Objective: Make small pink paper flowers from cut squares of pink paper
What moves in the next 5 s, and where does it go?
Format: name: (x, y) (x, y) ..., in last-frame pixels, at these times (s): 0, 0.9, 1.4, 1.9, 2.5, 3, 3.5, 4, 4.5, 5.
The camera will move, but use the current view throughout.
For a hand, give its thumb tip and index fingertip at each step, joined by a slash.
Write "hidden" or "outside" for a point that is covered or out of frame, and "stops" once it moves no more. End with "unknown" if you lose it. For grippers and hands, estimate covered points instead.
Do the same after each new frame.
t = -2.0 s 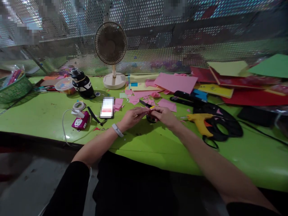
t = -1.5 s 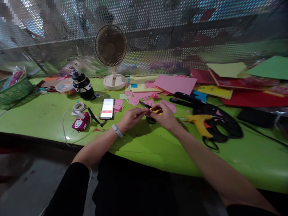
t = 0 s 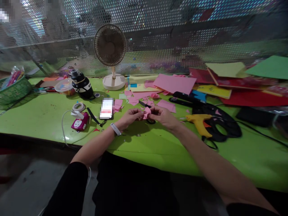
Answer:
left hand: (147, 113)/(143, 116) (147, 114)/(144, 115) (146, 113)/(143, 116) (147, 115)/(142, 118) (143, 112)/(142, 108) (143, 113)/(144, 111) (144, 113)/(142, 112) (142, 112)/(142, 112) (141, 113)/(141, 114) (141, 107)/(140, 105)
right hand: (146, 116)/(147, 114) (146, 116)/(147, 114) (147, 116)/(145, 109) (146, 117)/(143, 110) (149, 111)/(148, 103) (147, 112)/(146, 112) (145, 114)/(147, 113) (146, 114)/(145, 114) (148, 114)/(145, 115) (147, 111)/(148, 112)

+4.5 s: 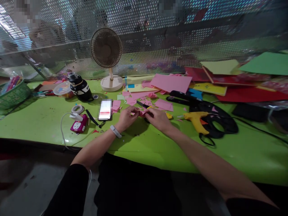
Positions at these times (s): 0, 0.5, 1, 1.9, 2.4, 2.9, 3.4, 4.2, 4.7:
left hand: (139, 113)/(138, 114) (139, 107)/(137, 105) (138, 107)/(139, 102) (140, 113)/(143, 109) (138, 109)/(139, 107) (138, 110)/(139, 107) (138, 110)/(139, 107) (140, 113)/(143, 109) (137, 114)/(143, 112)
right hand: (145, 114)/(143, 115) (145, 111)/(145, 111) (145, 112)/(146, 111) (145, 113)/(146, 113) (150, 107)/(146, 105) (149, 108)/(146, 106) (149, 108)/(146, 106) (146, 112)/(142, 109) (148, 113)/(140, 111)

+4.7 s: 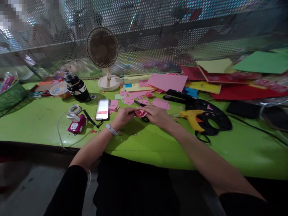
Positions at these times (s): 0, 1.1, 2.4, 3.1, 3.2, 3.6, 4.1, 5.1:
left hand: (135, 113)/(140, 111) (137, 113)/(138, 110) (137, 119)/(140, 111) (137, 113)/(138, 115) (137, 113)/(139, 111) (137, 111)/(139, 109) stops
right hand: (145, 113)/(138, 110) (142, 113)/(139, 111) (139, 119)/(133, 114) (143, 113)/(139, 106) (143, 112)/(140, 107) (141, 112)/(143, 107) stops

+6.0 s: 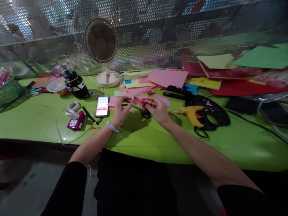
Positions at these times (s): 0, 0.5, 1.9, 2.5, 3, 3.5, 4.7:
folded pink paper flower: (142, 102) (140, 103) (138, 109) (140, 109) (138, 108) stops
large pink paper sheet: (168, 77) (168, 77) (168, 77) (168, 77) (168, 77) (168, 77) (166, 68)
left hand: (133, 102)/(131, 101) (138, 107)/(136, 105) (134, 113)/(137, 113) (138, 107)/(136, 113) (132, 99)/(131, 104) (130, 99)/(130, 103) (135, 104)/(134, 108)
right hand: (144, 105)/(145, 100) (144, 103)/(144, 101) (163, 95)/(162, 93) (190, 82)/(187, 80) unknown

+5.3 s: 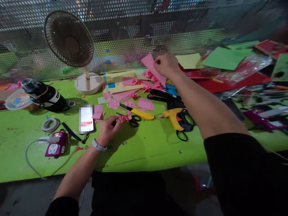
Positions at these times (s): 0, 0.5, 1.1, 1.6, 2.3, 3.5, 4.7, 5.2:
large pink paper sheet: (154, 68) (143, 82) (148, 86) stops
small pink paper square: (98, 112) (98, 112) (98, 112) (98, 112) (99, 115) (127, 109) (115, 110) (115, 110)
left hand: (122, 119)/(120, 122) (129, 128)/(128, 130) (134, 138)/(131, 140) (133, 136)/(131, 137) (136, 145)/(132, 145) (124, 121)/(125, 120) (118, 114)/(118, 116) (120, 117)/(119, 114)
right hand: (155, 63)/(155, 63) (144, 79)/(145, 78) (148, 99)/(148, 100) (174, 102)/(172, 99) (101, 124)/(101, 118) (128, 114)/(127, 116) (139, 125)/(140, 124) (132, 131)/(133, 125)

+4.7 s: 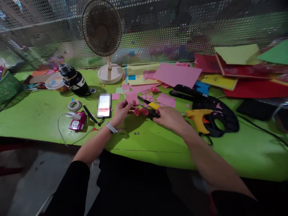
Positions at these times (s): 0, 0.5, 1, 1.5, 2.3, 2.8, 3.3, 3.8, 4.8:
small pink paper square: (132, 99) (132, 98) (129, 98) (131, 99) (131, 99) (130, 100) (130, 102) (131, 102) (133, 105)
black scissors: (152, 113) (148, 107) (146, 112) (146, 111) (145, 112) stops
left hand: (135, 102)/(134, 104) (137, 104)/(136, 102) (135, 102)/(134, 103) (138, 104)/(137, 104) (137, 103)/(136, 104) (136, 104)/(135, 105) (134, 100)/(133, 105) (135, 101)/(132, 106) (133, 102)/(133, 95)
right hand: (155, 118)/(156, 117) (148, 119)/(149, 115) (144, 122)/(147, 118) (141, 121)/(146, 117) (141, 118)/(146, 118) stops

